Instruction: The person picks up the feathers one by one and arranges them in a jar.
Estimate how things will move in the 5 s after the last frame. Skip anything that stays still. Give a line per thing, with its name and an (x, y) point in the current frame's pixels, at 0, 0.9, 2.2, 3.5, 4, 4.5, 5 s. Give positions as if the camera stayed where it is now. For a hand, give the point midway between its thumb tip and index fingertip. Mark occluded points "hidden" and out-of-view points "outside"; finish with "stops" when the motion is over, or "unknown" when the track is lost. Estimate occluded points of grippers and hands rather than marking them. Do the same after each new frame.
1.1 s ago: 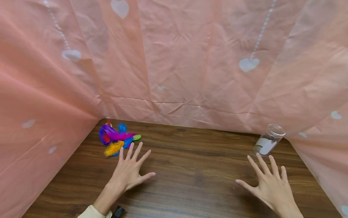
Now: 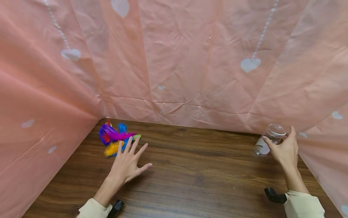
clear plastic jar: (270, 140) (265, 145) (256, 146) (244, 146) (240, 146) (236, 146) (235, 145)
right hand: (282, 132) (276, 135) (267, 137) (255, 138) (250, 138) (246, 137) (244, 137)

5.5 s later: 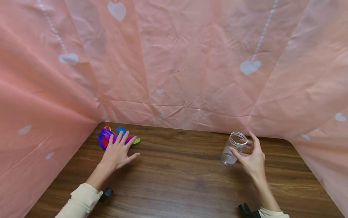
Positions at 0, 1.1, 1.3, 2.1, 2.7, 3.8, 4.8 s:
clear plastic jar: (234, 149) (228, 149) (227, 150) (224, 150) (220, 151) (215, 151) (207, 153)
left hand: (140, 145) (135, 139) unknown
right hand: (244, 140) (237, 141) (236, 141) (233, 141) (228, 142) (223, 142) (215, 143)

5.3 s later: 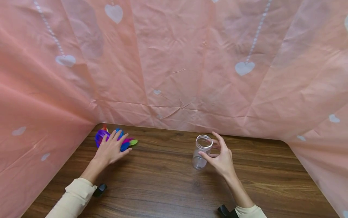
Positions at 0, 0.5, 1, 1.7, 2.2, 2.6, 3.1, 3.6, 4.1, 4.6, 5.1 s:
clear plastic jar: (202, 152) (199, 151) (195, 152) (191, 153) (189, 154) (188, 155) stops
right hand: (209, 143) (206, 142) (202, 142) (197, 143) (194, 143) stops

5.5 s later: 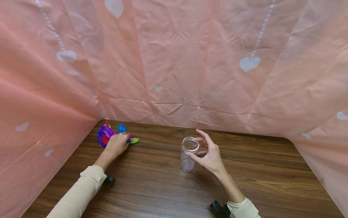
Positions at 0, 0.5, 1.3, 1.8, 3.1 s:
long blue feather: (129, 141) (127, 142) (123, 144) (123, 138) (139, 135)
fluffy orange feather: hidden hidden (115, 150) (117, 145) (126, 145)
left hand: (131, 142) (131, 140) (129, 132) (124, 126) (131, 125)

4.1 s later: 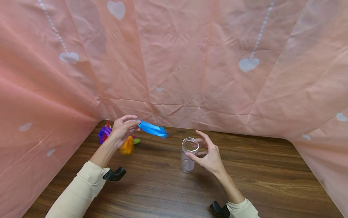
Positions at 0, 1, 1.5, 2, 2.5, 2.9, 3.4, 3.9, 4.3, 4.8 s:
long blue feather: hidden (167, 130) (173, 132) (176, 131) (182, 136) (185, 136) (188, 145) (185, 159) stops

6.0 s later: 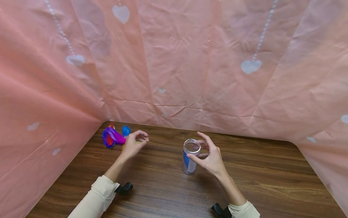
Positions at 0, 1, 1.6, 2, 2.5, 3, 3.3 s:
fluffy orange feather: (129, 144) (129, 144) (134, 143) (134, 142) (134, 141) (134, 136) (136, 130)
left hand: (151, 138) (138, 142) (140, 146) (136, 146) (134, 146) (134, 138) (135, 133)

